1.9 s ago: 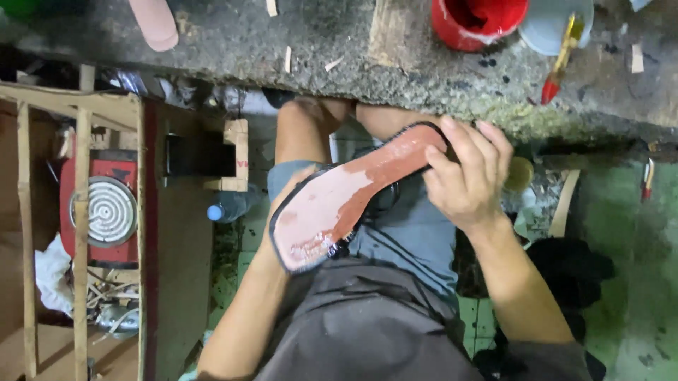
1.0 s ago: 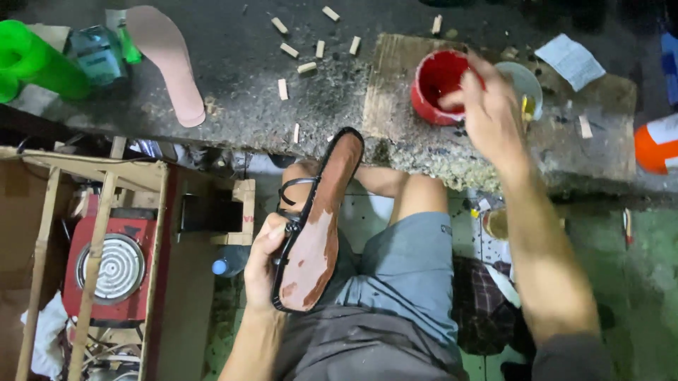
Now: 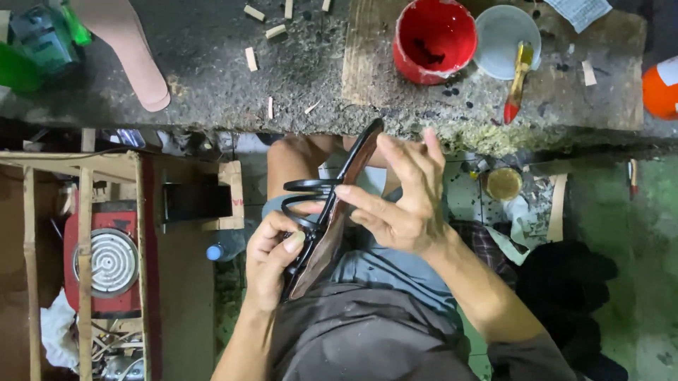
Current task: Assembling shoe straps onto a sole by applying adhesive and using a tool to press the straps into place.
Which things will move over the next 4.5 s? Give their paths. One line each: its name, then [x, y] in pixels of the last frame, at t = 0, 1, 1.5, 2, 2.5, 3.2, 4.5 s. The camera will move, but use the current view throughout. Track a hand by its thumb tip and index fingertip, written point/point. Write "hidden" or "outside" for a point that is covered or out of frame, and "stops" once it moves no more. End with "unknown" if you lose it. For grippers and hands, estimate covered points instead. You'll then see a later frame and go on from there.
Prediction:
black strappy sandal: [329, 210] [323, 212] [326, 211] [329, 213] [324, 206] [316, 195] [337, 196]
left hand: [299, 237]/[298, 239] [298, 245]/[296, 244] [308, 246]/[305, 244] [303, 248]/[302, 247] [302, 240]/[301, 240] [310, 233]/[306, 236] [305, 216]/[308, 213]
right hand: [356, 220]/[339, 189] [336, 251]/[326, 223] [354, 248]/[332, 232] [351, 250]/[330, 221] [346, 262]/[328, 235] [365, 261]/[375, 215] [345, 247]/[329, 211]

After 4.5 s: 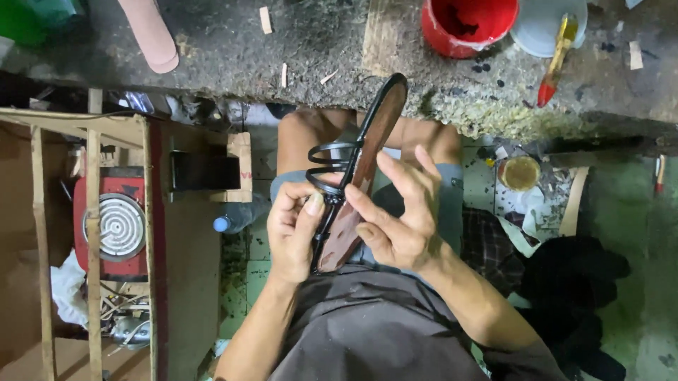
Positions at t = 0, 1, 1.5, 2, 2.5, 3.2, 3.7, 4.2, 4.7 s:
black strappy sandal: [353, 176] [354, 176] [342, 155] [351, 163] [346, 157] [361, 160] [344, 150] [318, 166] [319, 164]
left hand: [318, 195]/[321, 191] [327, 203]/[325, 200] [340, 220]/[334, 209] [343, 216]/[341, 203] [339, 212]/[336, 201] [351, 213]/[348, 202] [337, 203]/[326, 197] [272, 174]/[283, 181] [276, 173]/[288, 180]
right hand: [358, 230]/[344, 191] [359, 240]/[347, 207] [414, 183]/[443, 134] [382, 220]/[370, 200] [374, 219]/[403, 168] [352, 251]/[375, 211] [447, 136]/[486, 100] [467, 26]/outside [462, 93]/[443, 89]

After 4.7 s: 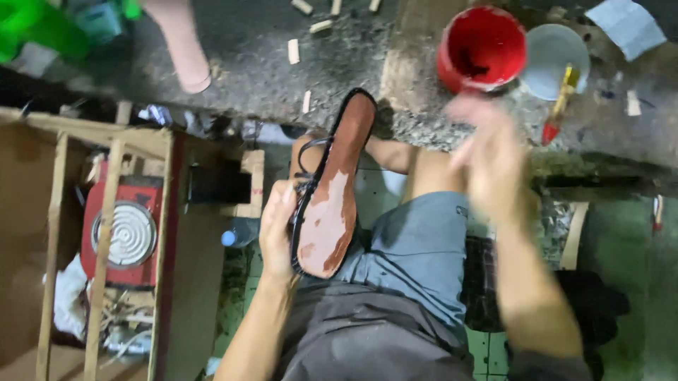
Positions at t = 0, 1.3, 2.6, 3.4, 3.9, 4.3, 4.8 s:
black strappy sandal: [333, 185] [361, 197] [365, 191] [348, 172] [337, 170] [355, 177] [353, 194]
left hand: [292, 191]/[302, 198] [327, 218]/[331, 209] [329, 201]/[337, 195] [304, 176]/[321, 165] [313, 192]/[301, 174] [332, 201]/[328, 201] [323, 226]/[318, 234]
right hand: [470, 129]/[452, 124] [363, 250]/[357, 219] [385, 248]/[371, 215] [468, 121]/[491, 74] [513, 35]/[495, 53] [378, 220]/[362, 187] [372, 252]/[351, 225]

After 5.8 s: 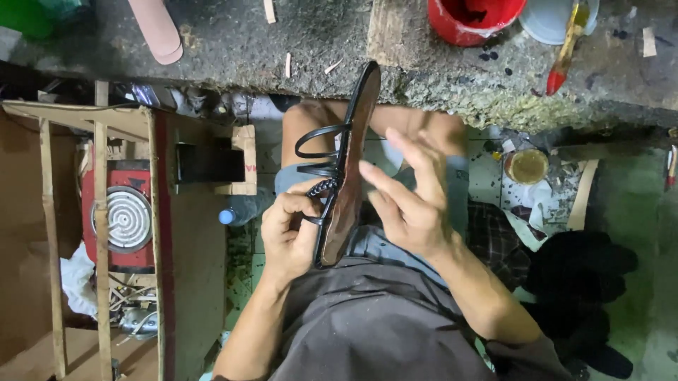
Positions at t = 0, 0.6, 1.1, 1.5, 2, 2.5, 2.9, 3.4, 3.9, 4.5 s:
black strappy sandal: [343, 167] [348, 167] [345, 163] [346, 164] [344, 166] [342, 172] [318, 181] [312, 187] [340, 190] [338, 198]
left hand: [316, 203]/[313, 217] [320, 198]/[319, 211] [322, 196]/[320, 210] [326, 194]/[324, 210] [320, 194]/[318, 208] [315, 198]/[305, 203] [299, 204]/[284, 191] [289, 203]/[283, 200] [308, 214]/[311, 213] [309, 213]/[313, 210]
right hand: [369, 196]/[359, 172] [353, 234]/[339, 200] [352, 246]/[336, 216] [375, 232]/[346, 211] [364, 229]/[340, 209] [348, 234]/[330, 205] [402, 90]/[425, 49] [489, 46]/[469, 53] [351, 252]/[328, 216] [347, 281]/[325, 243]

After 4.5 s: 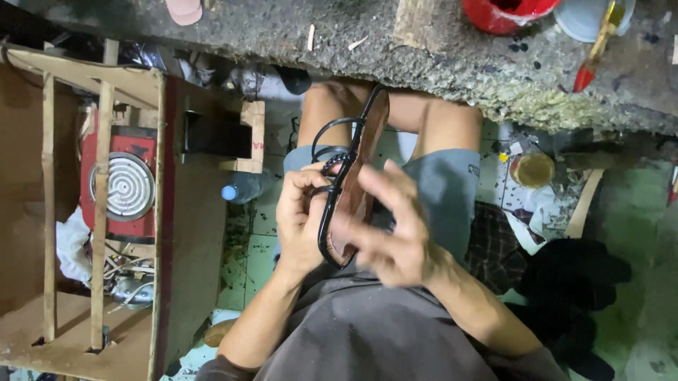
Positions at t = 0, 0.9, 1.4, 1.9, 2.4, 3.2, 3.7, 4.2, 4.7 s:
black strappy sandal: [351, 177] [365, 175] [370, 177] [366, 178] [360, 181] [352, 165] [371, 187] [370, 191] [378, 187]
left hand: [320, 191]/[324, 187] [337, 183]/[344, 182] [343, 175]/[352, 171] [343, 164]/[350, 159] [341, 163]/[352, 158] [328, 146]/[336, 134] [361, 154]/[370, 149] [366, 156]/[381, 154] [377, 149]/[384, 149]
right hand: [356, 260]/[336, 221] [373, 241]/[354, 204] [369, 245]/[352, 207] [358, 238]/[342, 196] [368, 223]/[353, 193] [473, 110]/[442, 96] [377, 218]/[362, 175] [381, 213]/[365, 175] [385, 222]/[360, 180]

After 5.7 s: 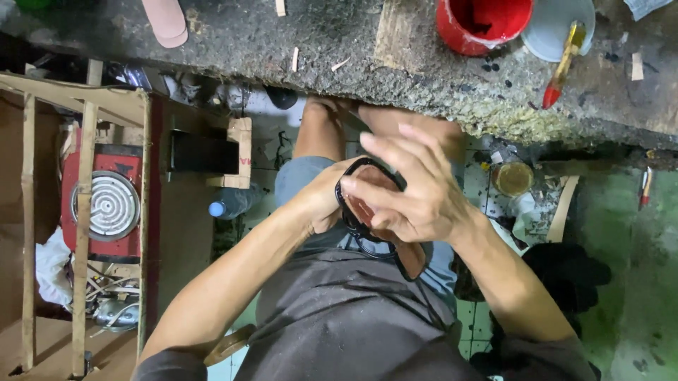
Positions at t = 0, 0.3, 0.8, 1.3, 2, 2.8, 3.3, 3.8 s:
black strappy sandal: [381, 215] [382, 215] [388, 228] [389, 229] [391, 233] [383, 226] [352, 188] [324, 117]
left hand: [380, 165]/[386, 163] [378, 162]/[384, 157] [379, 160]/[386, 154] [377, 156]/[384, 148] [366, 149]/[375, 137] [351, 143]/[359, 127] [311, 161]/[322, 141] [301, 151]/[283, 142]
right hand: [370, 231]/[345, 187] [389, 206]/[362, 172] [373, 220]/[345, 188] [382, 228]/[353, 187] [384, 249]/[353, 210] [368, 215]/[345, 179] [420, 136]/[409, 103] [532, 15]/[496, 13]

